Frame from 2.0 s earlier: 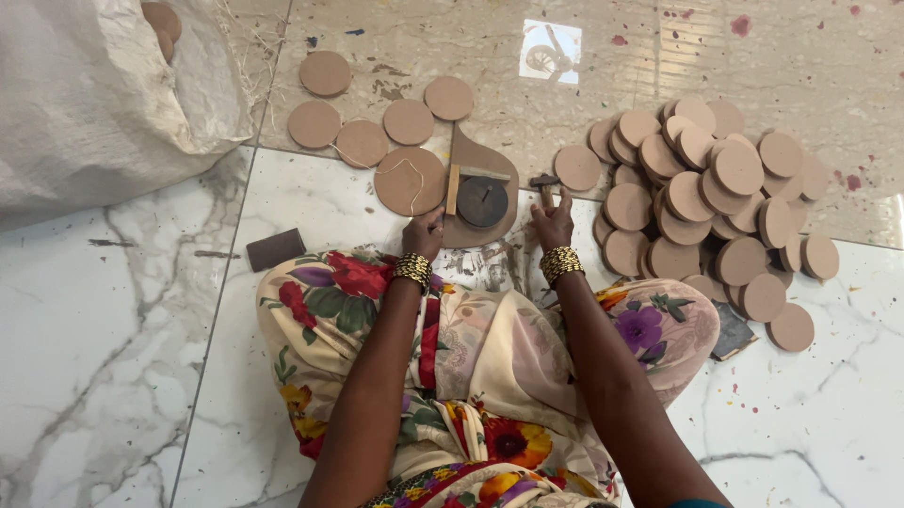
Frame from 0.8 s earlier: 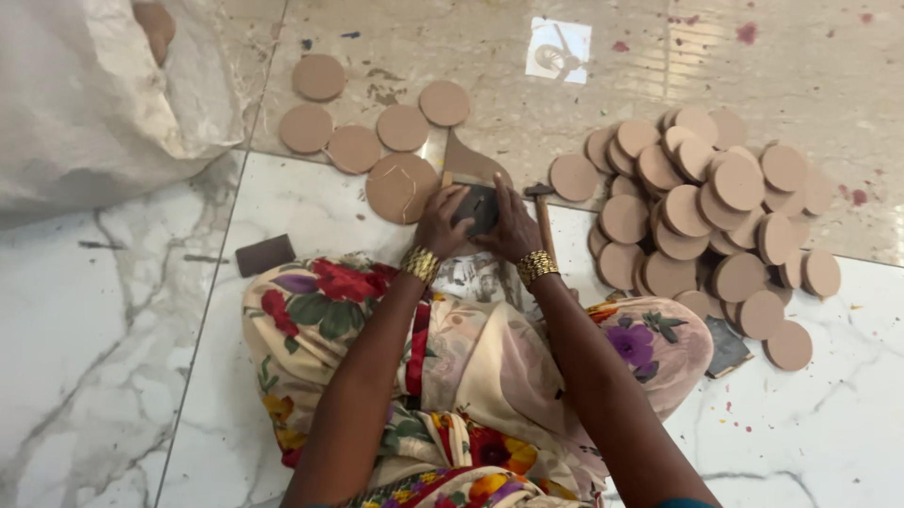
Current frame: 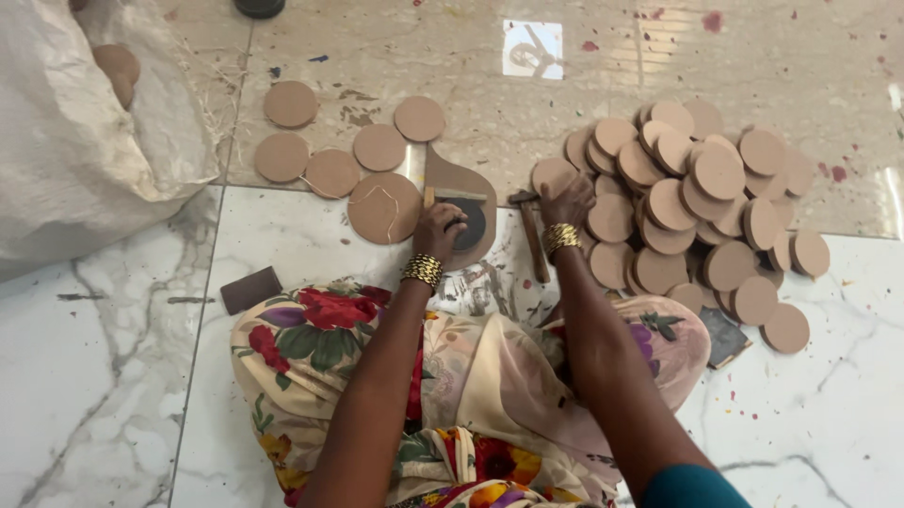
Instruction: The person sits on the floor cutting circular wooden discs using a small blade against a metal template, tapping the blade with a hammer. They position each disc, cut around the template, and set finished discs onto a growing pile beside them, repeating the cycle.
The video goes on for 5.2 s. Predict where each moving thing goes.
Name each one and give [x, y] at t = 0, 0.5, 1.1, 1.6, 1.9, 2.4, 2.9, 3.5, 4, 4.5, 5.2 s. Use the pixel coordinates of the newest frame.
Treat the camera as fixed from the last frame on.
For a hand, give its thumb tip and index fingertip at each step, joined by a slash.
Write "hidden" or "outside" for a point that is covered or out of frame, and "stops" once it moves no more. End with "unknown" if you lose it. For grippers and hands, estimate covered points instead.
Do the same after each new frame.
tan wooden disc: [554, 179] [492, 123] [395, 143] [501, 146] [574, 178] [565, 190] stops
left hand: [465, 226]/[463, 217] [470, 222]/[465, 214] [459, 197]/[451, 170] [470, 221]/[466, 214] [469, 221]/[464, 213] [469, 217]/[464, 211] [467, 218]/[466, 204] [471, 218]/[468, 211] [468, 212]/[466, 207] [460, 208]/[465, 196] [471, 217]/[467, 209]
right hand: [540, 173]/[591, 153] [503, 141]/[509, 133] [422, 165]/[417, 162] [509, 161]/[509, 161] [573, 179]/[578, 176] [465, 218]/[461, 202] [471, 202]/[471, 202] [463, 256]/[474, 205] [473, 210]/[476, 195] [472, 205]/[476, 206] [472, 256]/[484, 192]

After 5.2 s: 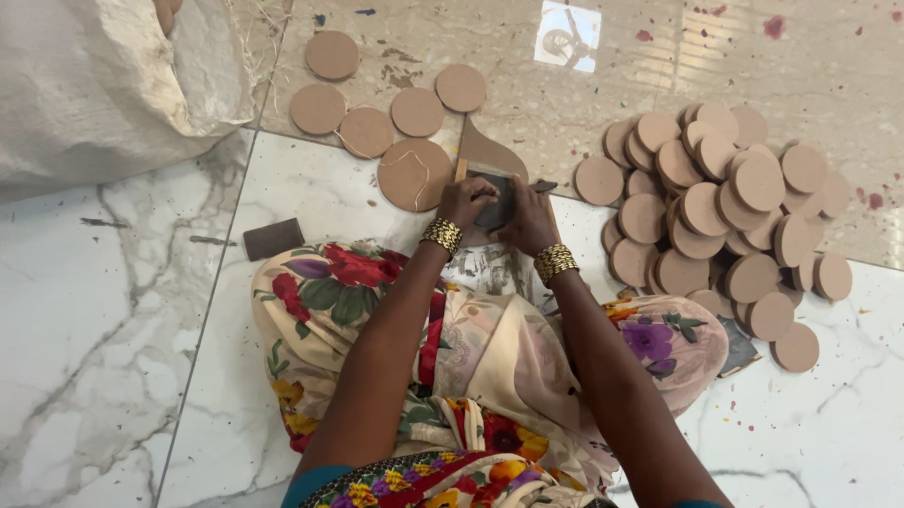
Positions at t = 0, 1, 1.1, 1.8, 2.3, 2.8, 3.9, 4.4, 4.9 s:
small hammer with wooden handle: [548, 212] [548, 209] [554, 200] [519, 213] [576, 186] [558, 194] [547, 198] stops
dark round metal template with centre pin: [492, 203] [493, 202] [494, 203] [493, 203] [494, 203] [494, 203] [486, 189] [512, 197] [509, 218]
tan wooden disc: hidden hidden hidden hidden hidden hidden [470, 192] [452, 181] [474, 205]
left hand: [498, 196]/[496, 187] [501, 194]/[498, 188] [501, 194]/[498, 188] [500, 195]/[498, 187] [499, 194]/[497, 187] [491, 195]/[491, 182] [478, 191]/[480, 166] [422, 167]/[469, 165] [446, 174]/[489, 185]
right hand: [493, 236]/[515, 172] [541, 226]/[545, 233] [549, 220]/[559, 216] [532, 229]/[539, 226] [571, 215]/[575, 197] [562, 206]/[552, 215] [487, 213]/[499, 191] [494, 216]/[522, 196] [501, 201]/[497, 204]

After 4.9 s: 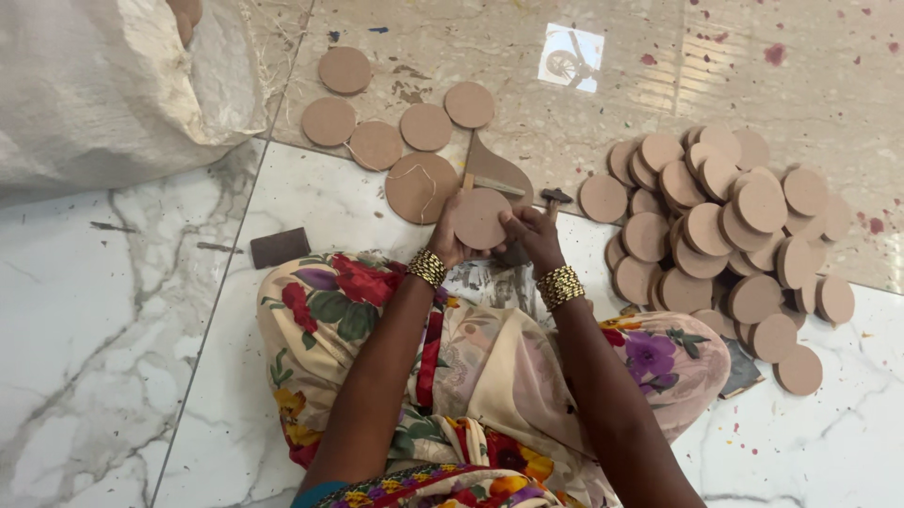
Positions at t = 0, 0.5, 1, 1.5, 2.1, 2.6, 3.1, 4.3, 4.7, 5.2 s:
dark round metal template with centre pin: [514, 233] [503, 237] [503, 237] [485, 236] [485, 232] [514, 208] [508, 218] [492, 212] stops
tan wooden disc: [482, 219] [729, 187] [647, 103] stops
tan wooden disc: [425, 127] [425, 127] [425, 127] [425, 127] [432, 122] [487, 215] [491, 220] hidden hidden hidden
left hand: [453, 188]/[494, 200] [467, 195]/[473, 201] [445, 192]/[437, 190] [448, 183]/[420, 151] [457, 136]/[409, 105] [464, 200]/[497, 207] [481, 206]/[498, 214] [475, 207]/[480, 186] [473, 209]/[477, 182] [497, 214]/[499, 204]
right hand: [506, 216]/[502, 218] [730, 204]/[718, 201] [497, 257]/[517, 199] [475, 273]/[484, 215] [476, 267]/[484, 217] [502, 233]/[525, 183] [495, 245]/[519, 194] [497, 242]/[521, 188] [494, 246]/[514, 172] [496, 246]/[516, 174]

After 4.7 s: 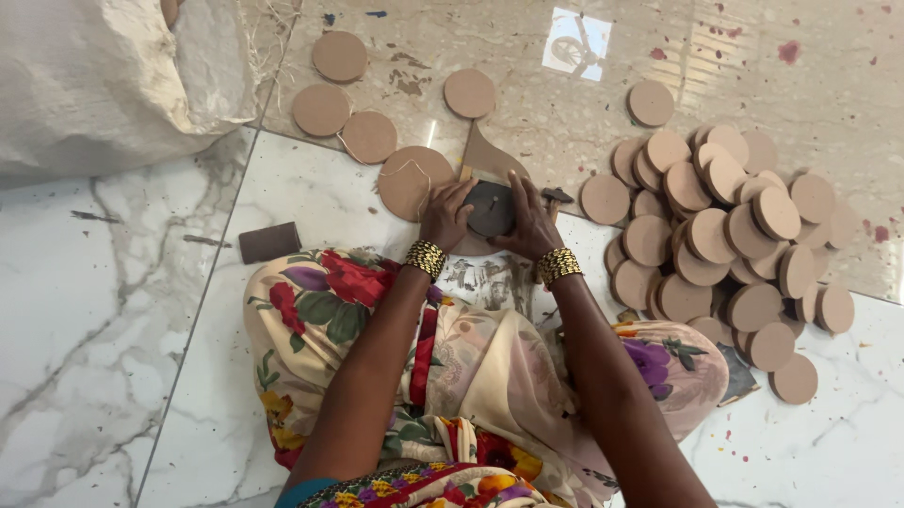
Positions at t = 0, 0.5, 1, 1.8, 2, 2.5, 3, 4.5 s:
left hand: [470, 206]/[475, 178] [495, 212]/[498, 201] [491, 207]/[489, 197] [494, 208]/[493, 200] [492, 205]/[494, 199] [490, 203]/[491, 196] [500, 204]/[496, 199] [502, 204]/[498, 193]
right hand: [491, 244]/[514, 169] [493, 243]/[516, 170] [494, 200]/[493, 198] [491, 241]/[507, 185] [494, 221]/[506, 182] [493, 198]/[495, 194] [535, 222]/[549, 221] [554, 227]/[555, 216]

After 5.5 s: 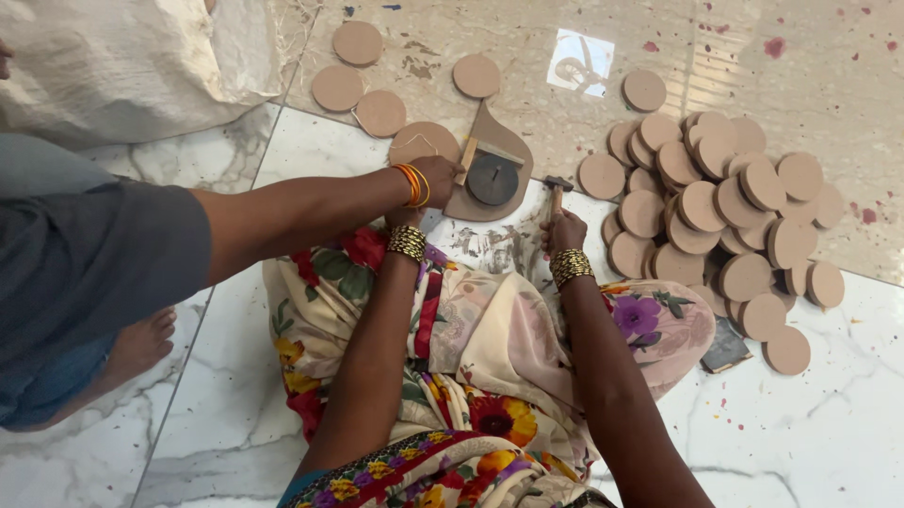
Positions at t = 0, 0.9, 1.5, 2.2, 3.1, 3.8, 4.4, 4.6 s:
left hand: [455, 193]/[465, 177] [479, 207]/[504, 208] [475, 204]/[487, 206] [484, 218]/[492, 209] [467, 165]/[463, 153] [498, 194]/[479, 145] [497, 194]/[484, 158] [497, 193]/[484, 155]
right hand: [557, 211]/[556, 204] [553, 217]/[551, 206] [554, 215]/[551, 207] [552, 215]/[573, 200] [493, 210]/[528, 155] [495, 209]/[529, 153] [533, 184]/[538, 172] [512, 194]/[515, 164]

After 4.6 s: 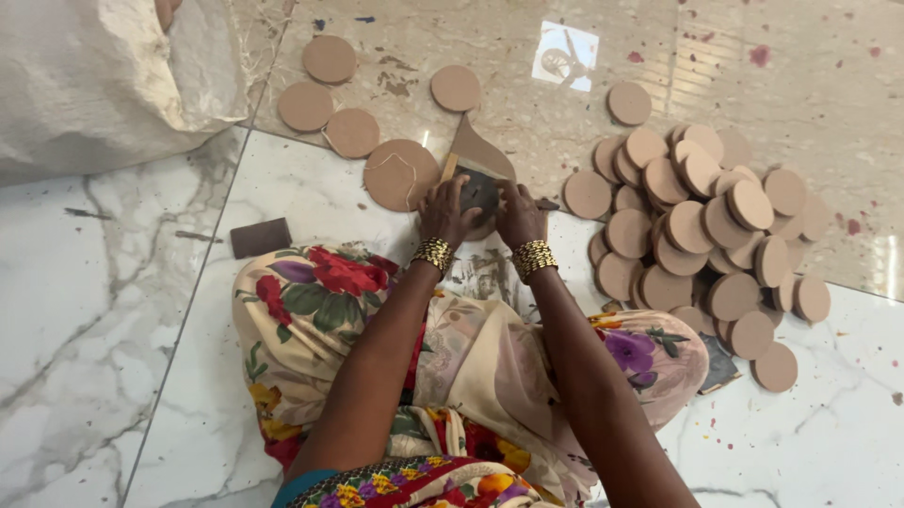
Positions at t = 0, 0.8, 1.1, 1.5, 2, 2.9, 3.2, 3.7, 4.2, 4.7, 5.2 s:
small hammer with wooden handle: [545, 214] [545, 214] [545, 214] [541, 229] [517, 210] [506, 212] [529, 190] [531, 195] [538, 203] [535, 222] [535, 222]
left hand: [481, 211]/[466, 173] [483, 214]/[474, 186] [480, 212]/[473, 184] [483, 212]/[475, 183] [486, 214]/[478, 187] [479, 196]/[476, 188] [480, 196]/[475, 187] [480, 197]/[477, 189] [429, 178]/[430, 168] [433, 186]/[433, 178] [447, 190]/[465, 176]
right hand: [496, 212]/[498, 182] [492, 213]/[499, 172] [494, 174]/[484, 155] [532, 243]/[555, 239] [522, 235]/[532, 212] [513, 235]/[520, 212] [533, 232]/[545, 208] [533, 222]/[542, 204] [509, 216]/[530, 186] [463, 212]/[494, 174] [458, 225]/[479, 198]

